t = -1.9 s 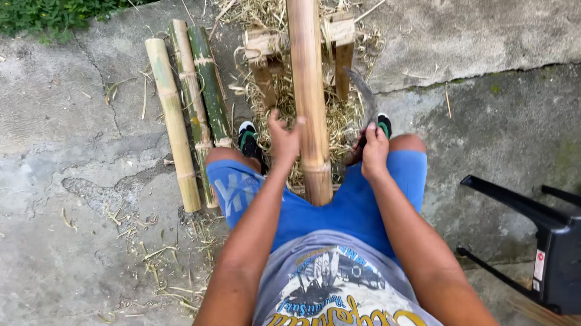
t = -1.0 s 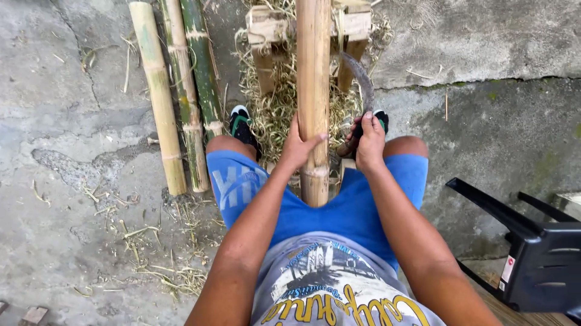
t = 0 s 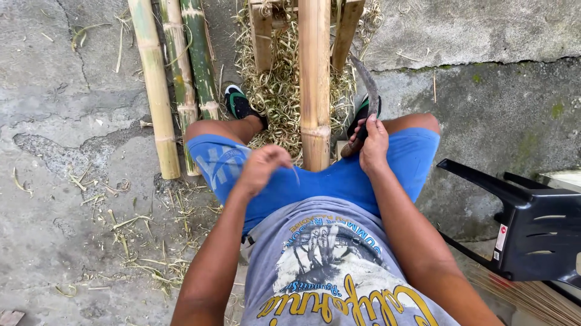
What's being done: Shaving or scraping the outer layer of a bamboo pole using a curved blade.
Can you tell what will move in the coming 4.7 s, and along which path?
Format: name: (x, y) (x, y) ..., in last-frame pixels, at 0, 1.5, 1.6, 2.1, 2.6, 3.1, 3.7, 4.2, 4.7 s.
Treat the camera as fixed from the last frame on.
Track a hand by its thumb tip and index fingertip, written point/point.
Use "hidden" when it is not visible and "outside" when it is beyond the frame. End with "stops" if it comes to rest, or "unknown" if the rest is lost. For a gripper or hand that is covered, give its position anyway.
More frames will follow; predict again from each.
curved metal blade: (373, 96) outside outside (313, 55) (317, 129) (317, 111) (312, 88) outside outside
left hand: (285, 156)/(287, 160) outside outside (291, 57)/(288, 59) (297, 129)/(293, 130) (295, 112)/(291, 114) (290, 85)/(287, 86) outside outside
right hand: (373, 116)/(362, 123) outside outside (328, 58)/(338, 64) (331, 133)/(341, 137) (331, 114)/(339, 118) (324, 94)/(334, 100) outside outside

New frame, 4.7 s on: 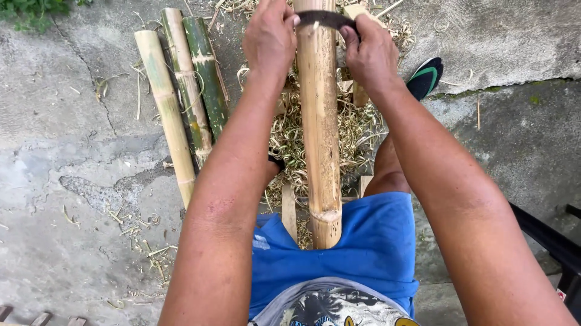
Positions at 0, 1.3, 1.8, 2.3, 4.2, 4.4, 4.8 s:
curved metal blade: (327, 18) (325, 186) (322, 57) (322, 43) hidden hidden (333, 78)
left hand: (293, 17)/(289, 22) (299, 194)/(295, 194) (293, 57)/(288, 61) unknown
right hand: (344, 25)/(356, 37) (340, 191)/(350, 192) (342, 63)/(352, 74) (346, 45)/(353, 52) (352, 23)/(350, 22) (348, 19)/(346, 30) (348, 85)/(360, 94)

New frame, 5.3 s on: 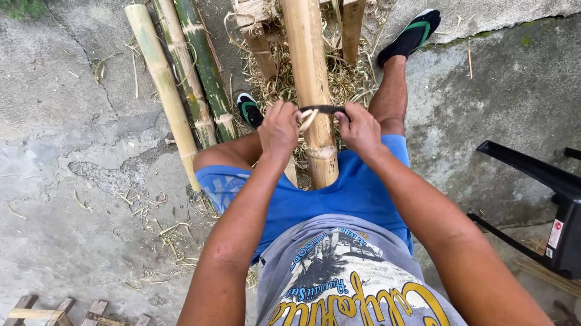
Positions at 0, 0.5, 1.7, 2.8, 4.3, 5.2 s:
curved metal blade: (325, 109) (326, 162) hidden (322, 134) hidden (320, 139)
left hand: (296, 110)/(292, 113) (298, 167)/(297, 168) outside (296, 141)/(291, 141) outside (295, 145)/(292, 145)
right hand: (337, 112)/(347, 115) (342, 164)/(349, 164) outside (336, 138)/(346, 138) outside (336, 138)/(344, 137)

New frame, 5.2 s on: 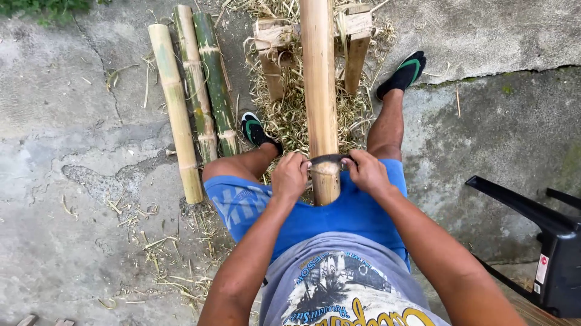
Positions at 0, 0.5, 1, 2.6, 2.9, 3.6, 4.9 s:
curved metal blade: (330, 158) (324, 16) hidden (320, 18) (316, 12) (333, 161) (320, 38)
left hand: (307, 161)/(304, 161) (301, 14)/(295, 17) outside (291, 20)/(285, 22) (285, 12)/(279, 16) (309, 166)/(306, 165) (331, 113)/(298, 88)
right hand: (344, 158)/(351, 158) (342, 21)/(349, 33) outside (337, 22)/(345, 26) unknown

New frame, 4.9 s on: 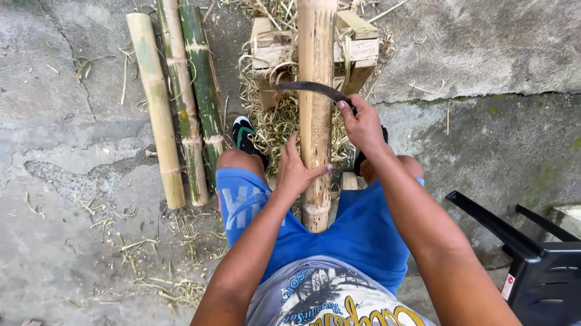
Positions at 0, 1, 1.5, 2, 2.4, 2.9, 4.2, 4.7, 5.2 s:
curved metal blade: (322, 89) (317, 23) (318, 94) (320, 174) (319, 214) (316, 206) (313, 84) (313, 75) (312, 67)
left hand: (327, 164)/(295, 133) (292, 21)/(286, 23) (293, 96)/(286, 98) (296, 176)/(289, 177) (296, 216)/(292, 214) (292, 214)/(288, 215) (288, 83)/(283, 85) unknown
right hand: (341, 103)/(343, 110) (335, 30)/(342, 39) (332, 103)/(343, 107) (335, 179)/(344, 181) (333, 220)/(342, 222) (330, 213)/(340, 213) (331, 92)/(338, 101) (342, 47)/(346, 52) (340, 67)/(344, 71)

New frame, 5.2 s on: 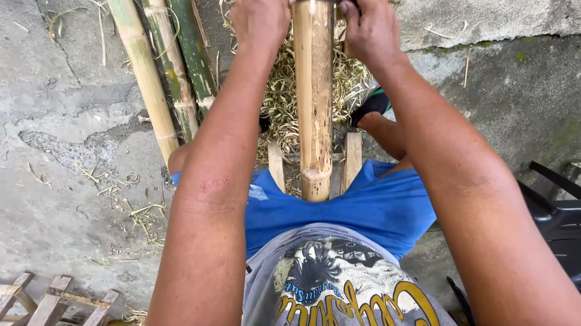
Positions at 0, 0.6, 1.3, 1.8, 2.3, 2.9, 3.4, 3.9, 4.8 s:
curved metal blade: (318, 1) (324, 109) (329, 185) (328, 160) (332, 178) (329, 181) (322, 77) (324, 49) (330, 161)
right hand: outside/(356, 5) (341, 114)/(353, 117) (344, 189)/(354, 190) (345, 172)/(355, 174) (345, 186)/(353, 186) (341, 190)/(348, 189) (341, 89)/(354, 96) (339, 53)/(347, 52) (345, 167)/(356, 169)

